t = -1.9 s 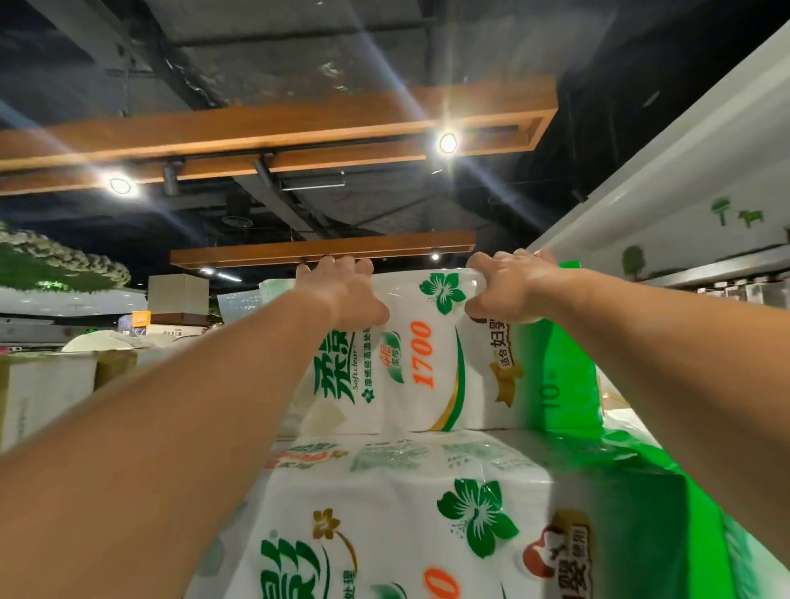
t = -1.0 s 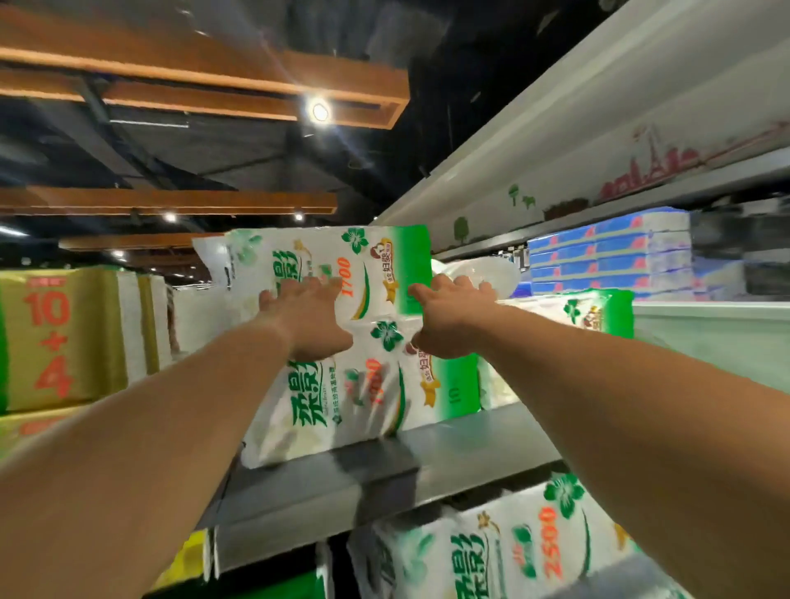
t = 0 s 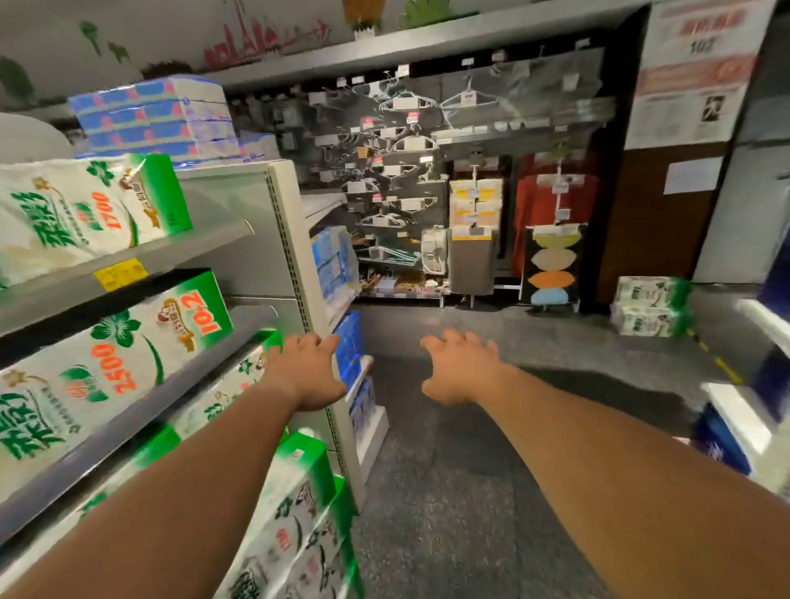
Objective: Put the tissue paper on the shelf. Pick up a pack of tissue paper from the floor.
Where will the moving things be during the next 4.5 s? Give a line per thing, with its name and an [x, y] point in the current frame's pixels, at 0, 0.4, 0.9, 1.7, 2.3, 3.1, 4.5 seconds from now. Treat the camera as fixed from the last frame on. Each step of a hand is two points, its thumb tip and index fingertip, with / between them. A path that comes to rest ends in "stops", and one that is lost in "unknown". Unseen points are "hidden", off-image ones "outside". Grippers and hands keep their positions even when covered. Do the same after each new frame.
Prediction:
left hand: [345, 385]/[337, 334] [434, 381]/[432, 333] [508, 361]/[510, 328] [586, 276]/[587, 258] [617, 240]/[619, 229] [651, 221]/[649, 216] [646, 287]/[637, 274]
right hand: [425, 381]/[425, 339] [502, 387]/[516, 346] [585, 376]/[601, 345] [637, 281]/[646, 272] [645, 245]/[654, 242] [674, 222]/[680, 220] [664, 284]/[659, 274]

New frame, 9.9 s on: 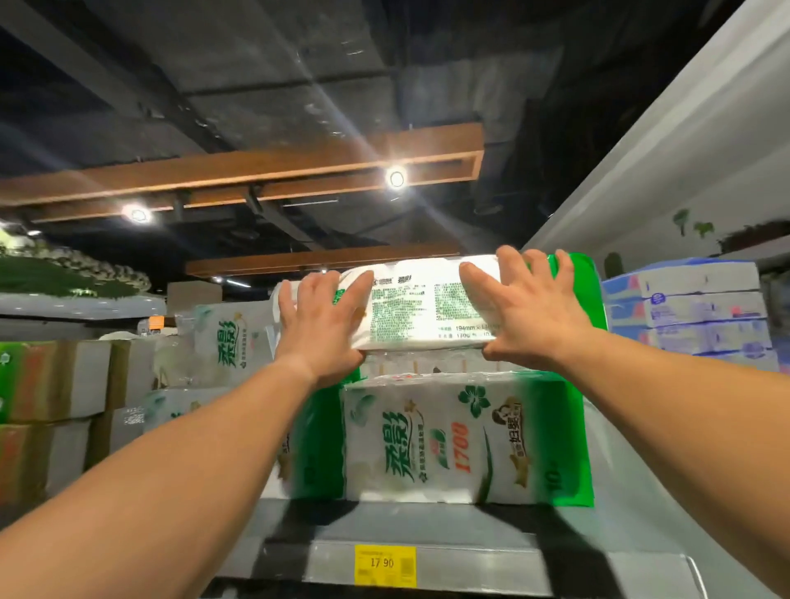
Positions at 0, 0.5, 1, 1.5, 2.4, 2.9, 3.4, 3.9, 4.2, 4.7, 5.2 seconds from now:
white and green tissue paper pack: [434, 309] [453, 324] [453, 327] [453, 333] [433, 335] [433, 335] hidden hidden hidden hidden hidden
left hand: [357, 347]/[368, 271] [404, 340]/[405, 291] [431, 325]/[407, 282] [432, 315]/[407, 296] [428, 355]/[404, 314] outside/[587, 576] unknown
right hand: [478, 350]/[464, 266] [490, 340]/[482, 289] [460, 320]/[473, 281] [462, 309]/[478, 289] [440, 352]/[465, 323] outside unknown

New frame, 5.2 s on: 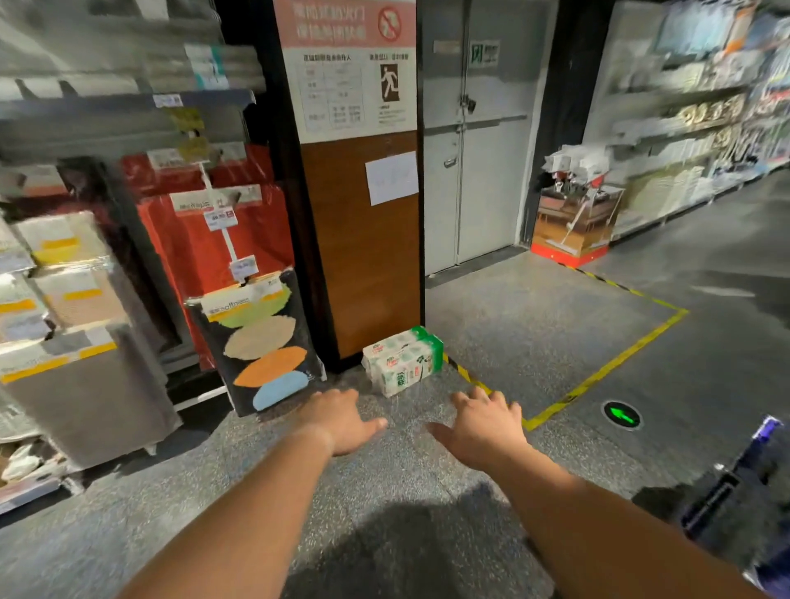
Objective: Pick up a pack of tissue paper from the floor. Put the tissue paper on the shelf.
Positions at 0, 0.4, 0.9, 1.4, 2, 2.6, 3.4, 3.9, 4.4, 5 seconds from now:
white and green tissue paper pack: [409, 366] [409, 366] [409, 366] [409, 366] [409, 366] [412, 364] [385, 297] [365, 226] [331, 173] [302, 157]
left hand: [388, 419]/[354, 391] [405, 328]/[383, 318] [422, 275]/[403, 274] [409, 273]/[394, 274] [412, 343]/[390, 335] [404, 366]/[393, 349] [380, 293]/[365, 275] [369, 221]/[344, 199] [354, 157]/[306, 130] [353, 135]/[279, 84]
right hand: [425, 422]/[453, 401] [424, 335]/[444, 329] [443, 277]/[452, 274] [422, 270]/[428, 267] [416, 337]/[412, 324] [424, 357]/[410, 341] [400, 282]/[383, 268] [387, 210]/[361, 193] [350, 154]/[316, 127] [307, 133]/[256, 84]

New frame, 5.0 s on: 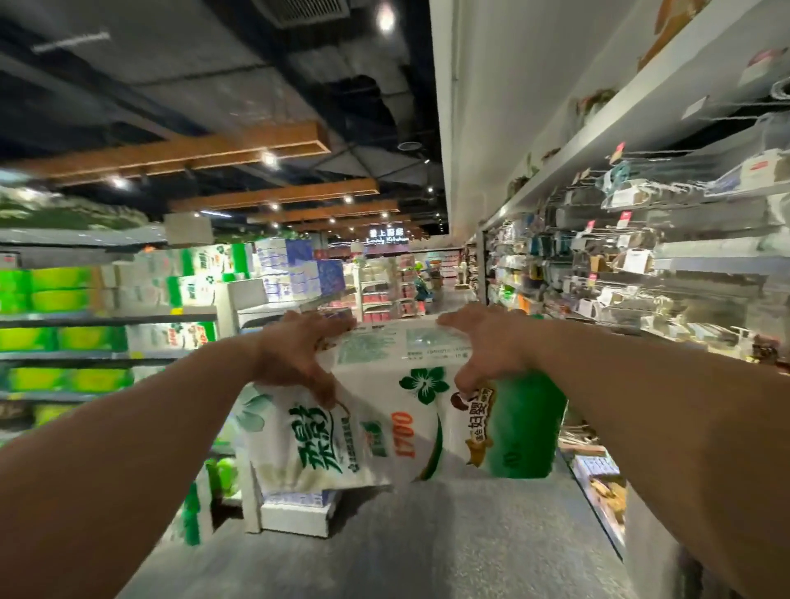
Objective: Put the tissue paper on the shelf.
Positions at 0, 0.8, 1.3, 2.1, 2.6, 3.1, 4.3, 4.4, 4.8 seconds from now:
white and green tissue paper pack: [401, 405] [190, 362] [155, 346] [107, 318] [105, 303] [95, 293] [130, 263] [133, 262] [141, 264]
left hand: [336, 410]/[357, 320] [134, 367]/[154, 307] [114, 347]/[123, 305] [78, 318]/[86, 290] [79, 304]/[87, 283] [77, 294]/[89, 275] [126, 262]/[130, 246] [129, 259]/[134, 245] [144, 256]/[142, 249]
right hand: [458, 396]/[434, 313] [226, 347]/[214, 308] [182, 335]/[171, 309] [128, 311]/[124, 290] [118, 301]/[117, 281] [109, 293]/[112, 275] [144, 260]/[146, 244] [146, 257]/[150, 245] [148, 254]/[162, 247]

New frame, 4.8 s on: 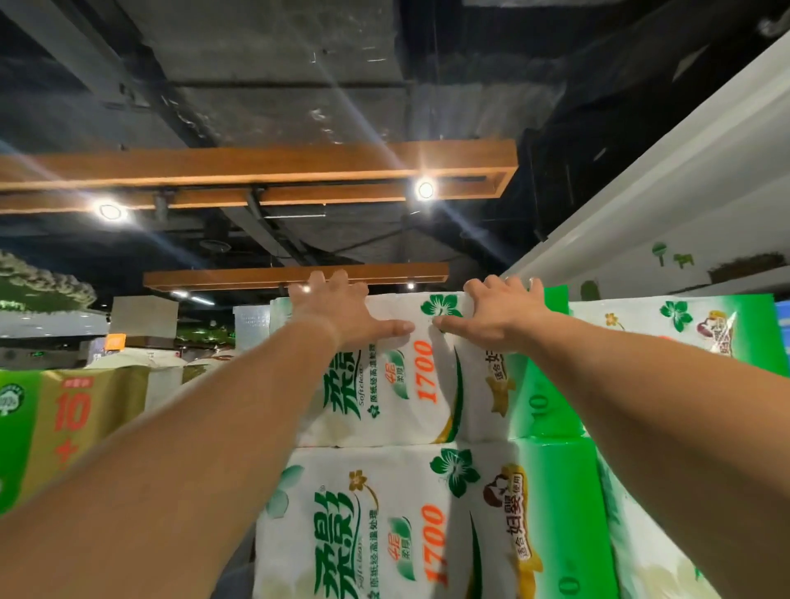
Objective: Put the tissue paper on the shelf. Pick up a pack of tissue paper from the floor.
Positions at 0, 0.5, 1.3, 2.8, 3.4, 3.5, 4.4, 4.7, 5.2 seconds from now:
white and green tissue paper pack: [422, 367] [412, 368] [565, 403] hidden hidden hidden hidden hidden hidden
left hand: [413, 330]/[359, 298] [407, 334]/[365, 278] unknown
right hand: [432, 318]/[464, 292] [428, 335]/[463, 283] unknown

